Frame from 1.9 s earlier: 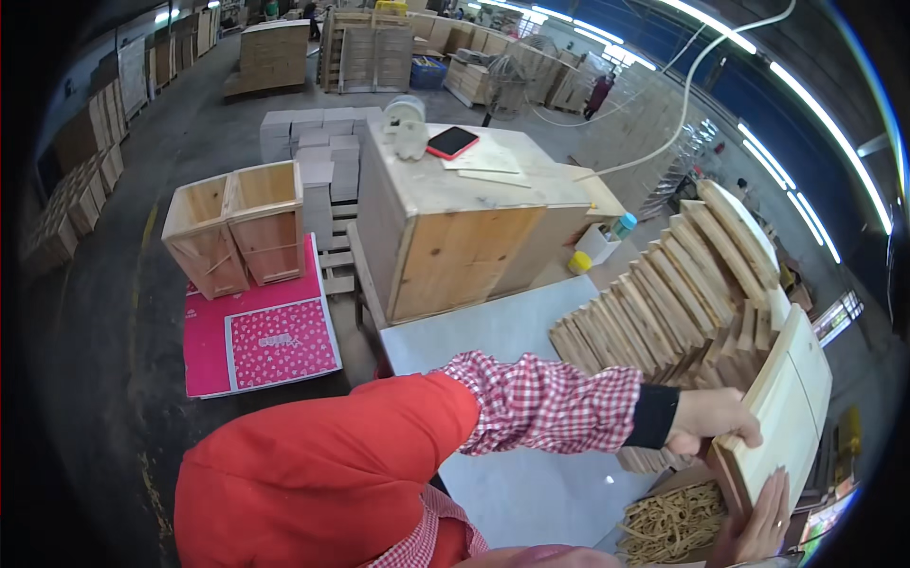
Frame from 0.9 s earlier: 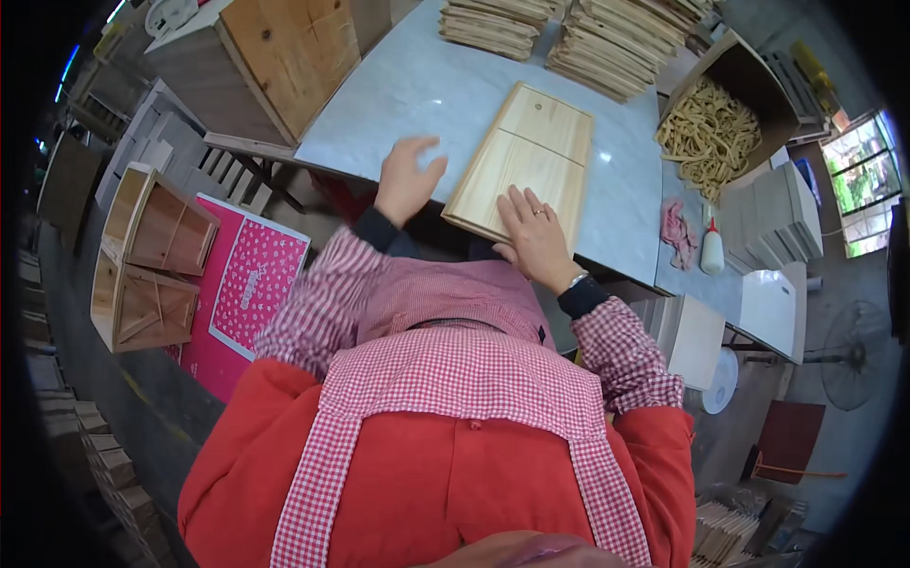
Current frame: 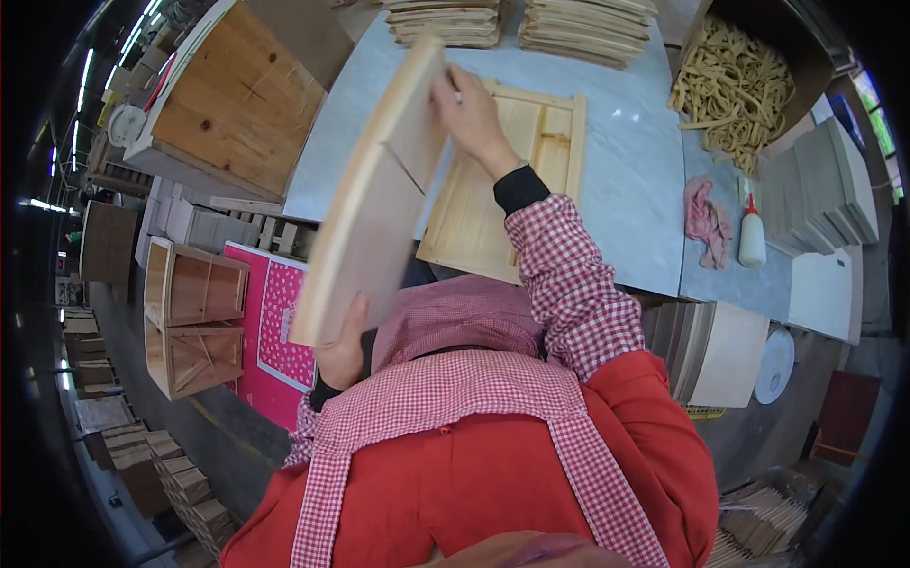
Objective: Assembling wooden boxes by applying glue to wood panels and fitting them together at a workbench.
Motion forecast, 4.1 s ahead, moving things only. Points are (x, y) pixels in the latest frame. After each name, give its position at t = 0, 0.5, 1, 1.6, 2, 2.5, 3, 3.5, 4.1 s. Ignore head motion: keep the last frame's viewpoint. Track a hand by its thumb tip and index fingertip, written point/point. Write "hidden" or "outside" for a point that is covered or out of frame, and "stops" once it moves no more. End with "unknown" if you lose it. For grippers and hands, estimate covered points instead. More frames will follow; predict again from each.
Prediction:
pale grooved wooden panel: (373, 185) (473, 192) (472, 182) (522, 264) (550, 275) (575, 175) (581, 154) (569, 168) (563, 175)
knotty grooved wooden panel: (491, 199) (491, 199) (563, 189) (478, 186) (498, 200) (465, 248) (465, 206) (475, 201) (475, 211)
white glue bottle with red nozzle: (752, 237) (752, 237) (752, 237) (752, 237) (752, 237) (752, 237) (752, 237) (748, 230) (771, 216)
left hand: (363, 302)/(345, 269) (486, 276)/(508, 244) (486, 262)/(503, 230) (420, 227)/(431, 213) (455, 256)/(466, 251) (429, 311)/(432, 296) (427, 257)/(440, 250) (432, 262)/(445, 252) (430, 266)/(446, 260)
right hand: (439, 87)/(449, 72) (615, 233)/(614, 228) (547, 272)/(545, 261) (588, 179)/(600, 157) (556, 122)/(570, 114) (503, 165)/(513, 144) (510, 130)/(523, 116) (740, 234)/(759, 239) (762, 218)/(786, 235)

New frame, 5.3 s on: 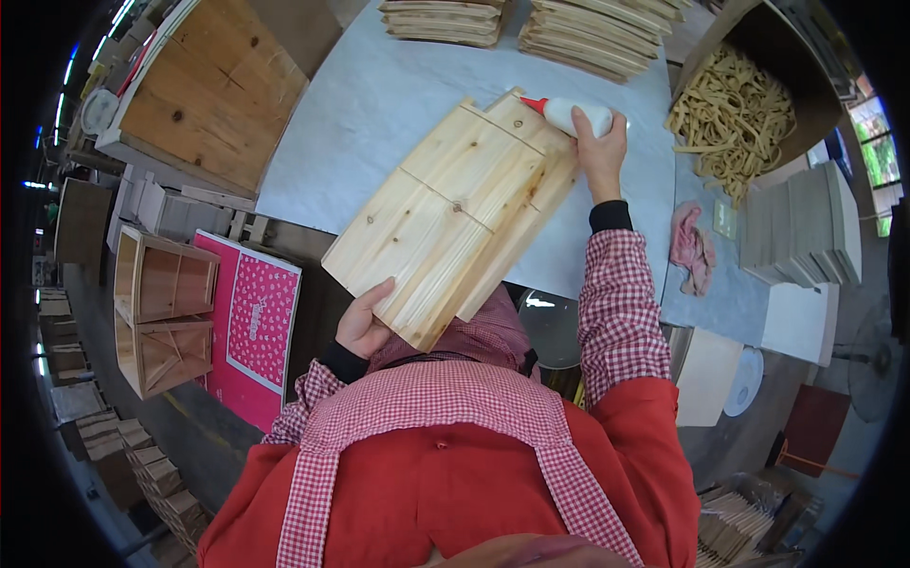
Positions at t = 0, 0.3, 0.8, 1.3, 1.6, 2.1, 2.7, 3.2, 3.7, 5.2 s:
pale grooved wooden panel: (529, 192) (529, 197) (531, 190) (516, 240) (513, 238) (511, 235) (524, 144) (528, 177) (524, 193) (513, 206)
knotty grooved wooden panel: (434, 220) (435, 220) (435, 223) (431, 222) (430, 223) (428, 224) (419, 230) (428, 224) (430, 215) (427, 202)
white glue bottle with red nozzle: (576, 116) (567, 106) (632, 156) (510, 108) (545, 128) (541, 169) (456, 189) (559, 260) (604, 199) (483, 326)
left hand: (389, 282)/(400, 269) (388, 283)/(399, 272) (389, 282)/(399, 270) (389, 281)/(398, 269) (388, 281)/(398, 268) (390, 280)/(399, 264) (390, 277)/(400, 265) (385, 274)/(395, 260) (379, 273)/(389, 261) (378, 233)/(388, 219)
right hand: (574, 108)/(599, 112) (564, 103)/(593, 92) (633, 154)/(656, 142) (508, 105)/(537, 90) (548, 127)/(568, 107) (549, 160)/(575, 147) (463, 188)/(484, 156) (568, 255)/(594, 230) (615, 194)/(622, 195) (496, 316)/(514, 292)

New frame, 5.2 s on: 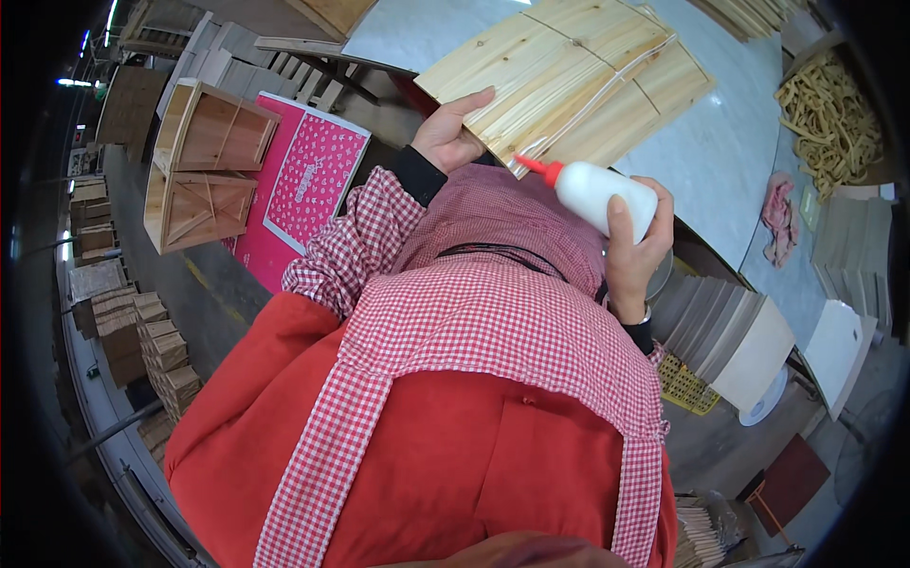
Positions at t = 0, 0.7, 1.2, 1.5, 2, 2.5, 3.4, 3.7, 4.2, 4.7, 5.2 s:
pale grooved wooden panel: (637, 106) (597, 86) (585, 87) (595, 87) (603, 84) (602, 80) (606, 66) (609, 67) hidden hidden hidden
knotty grooved wooden panel: (547, 78) (447, 28) stops
white glue bottle with red nozzle: (603, 197) (711, 103) (650, 46) (702, 116) (754, 167) (765, 121) (694, 185) (674, 198) (818, 283) (810, 251) (784, 190)
left hand: (488, 93)/(498, 87) (404, 109)/(437, 141) (535, 124)/(546, 129) (541, 125)/(551, 129) (530, 113)/(543, 118) (525, 111)/(542, 117) (544, 85)/(562, 89) (547, 87)/(565, 92) outside unknown
right hand: (610, 199)/(630, 183) (724, 108)/(728, 112) (646, 48)/(669, 39) (701, 120)/(724, 108) (766, 174)/(763, 175) (775, 121)/(773, 132) (704, 185)/(712, 182) (680, 203)/(689, 196) (818, 317)/(818, 286) (818, 290)/(811, 263) (800, 224)/(784, 202)

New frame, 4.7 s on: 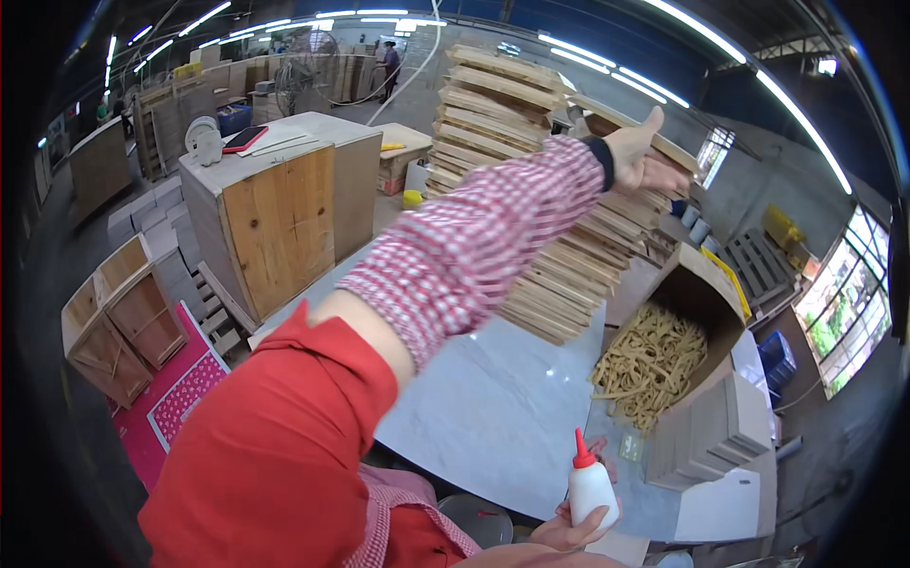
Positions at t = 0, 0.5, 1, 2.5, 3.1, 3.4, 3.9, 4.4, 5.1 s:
cross-braced wooden panel with dark knots: (505, 64) (524, 69) (512, 63) (430, 424) (360, 371) (413, 420) (422, 415) (378, 486) (435, 466)
cross-braced wooden panel with pinkish stripe: hidden hidden (509, 76) hidden (421, 439) (421, 439) (470, 435) (420, 417) (384, 423)
white glue bottle with red nozzle: (590, 490) (570, 459) (580, 455) (621, 477) stops
left hand: (666, 120)/(673, 162) (506, 72)/(522, 56) (470, 64)/(491, 40) (363, 478)/(370, 483) (305, 435)/(308, 409) (356, 473)/(380, 467) (374, 452)/(390, 436) (374, 445)/(386, 445) (328, 449)/(339, 453)
right hand: (609, 508)/(609, 492) (591, 473)/(583, 462) (600, 469)/(595, 457) (537, 400)/(549, 388) (436, 359)/(461, 336) (530, 452)/(533, 446) (474, 484)/(467, 478) (507, 391)/(518, 382) (464, 400)/(477, 387)

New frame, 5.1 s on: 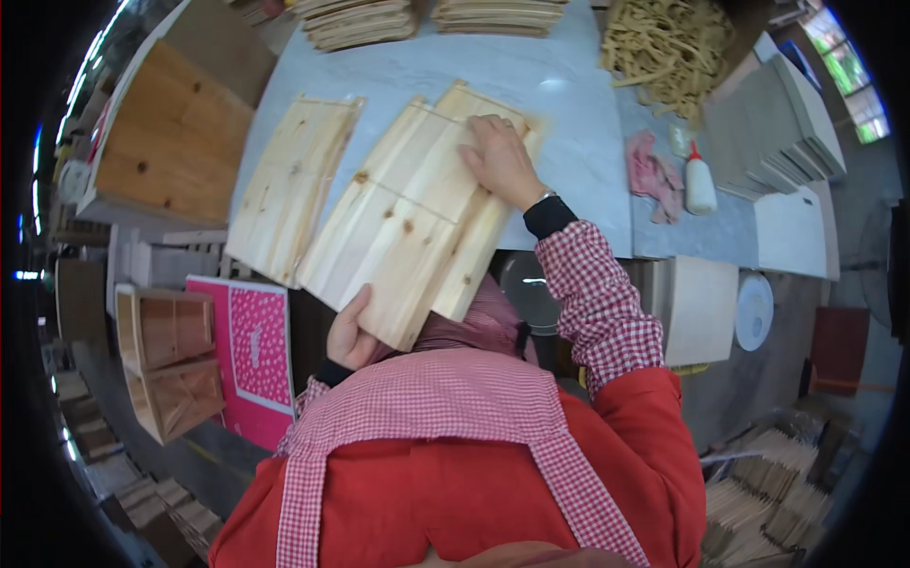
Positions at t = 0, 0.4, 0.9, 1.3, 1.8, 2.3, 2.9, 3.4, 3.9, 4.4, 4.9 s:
cross-braced wooden panel with dark knots: (481, 234) (498, 187) (493, 184) (478, 250) (481, 210) (494, 228) (474, 124) (501, 167) (511, 209) stops
cross-braced wooden panel with pinkish stripe: (395, 220) (399, 217) (403, 222) (400, 224) (397, 225) (417, 226) (421, 220) (423, 218) (433, 207) (431, 201) (427, 182)
white glue bottle with red nozzle: (698, 183) (697, 173) (651, 122) (461, 103) (510, 124) (487, 147) (456, 171) (565, 211) (600, 130) (584, 155) (536, 275)
left hand: (362, 288)/(379, 281) (366, 289)/(384, 283) (373, 286)/(384, 273) (376, 288)/(385, 276) (378, 288)/(386, 276) (411, 284)/(417, 266) (420, 272)/(428, 260) (408, 270)/(420, 260) (389, 269)/(409, 257) (386, 259)/(407, 248) (393, 228)/(411, 219)
right hand: (470, 139)/(478, 117) (685, 184)/(706, 191) (661, 122)/(676, 128) (466, 99)/(498, 84) (522, 121)/(545, 97) (505, 138)/(524, 127) (472, 164)/(491, 136) (576, 203)/(596, 183) (617, 121)/(622, 132) (601, 142)/(605, 148) (555, 255)/(566, 242)

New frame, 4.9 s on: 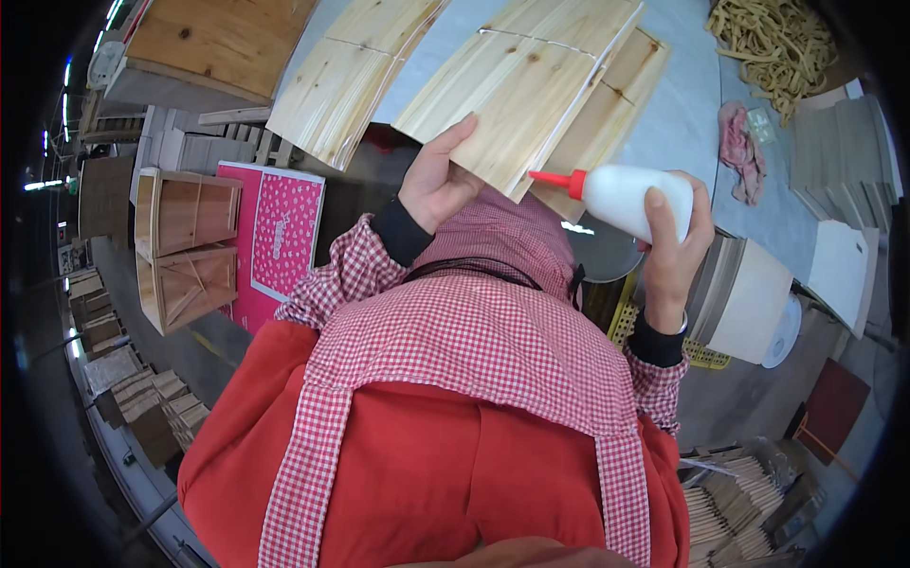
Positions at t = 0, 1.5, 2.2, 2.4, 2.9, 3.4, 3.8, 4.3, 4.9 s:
cross-braced wooden panel with dark knots: (609, 121) (609, 121) (609, 121) (562, 82) (565, 81) (557, 84) (554, 88) (567, 91) (582, 73)
white glue bottle with red nozzle: (636, 200) (745, 187) (674, 51) (641, 16) (676, 31) (674, 64) (597, 45) (693, 125) (730, 124)
right hand: (655, 187)/(662, 179) (773, 221)/(752, 193) (686, 45)/(698, 55) (643, 7)/(671, 14) (675, 24)/(697, 20) (680, 55)/(695, 61) (595, 39)/(620, 30) (696, 121)/(717, 111) (748, 124)/(746, 125)

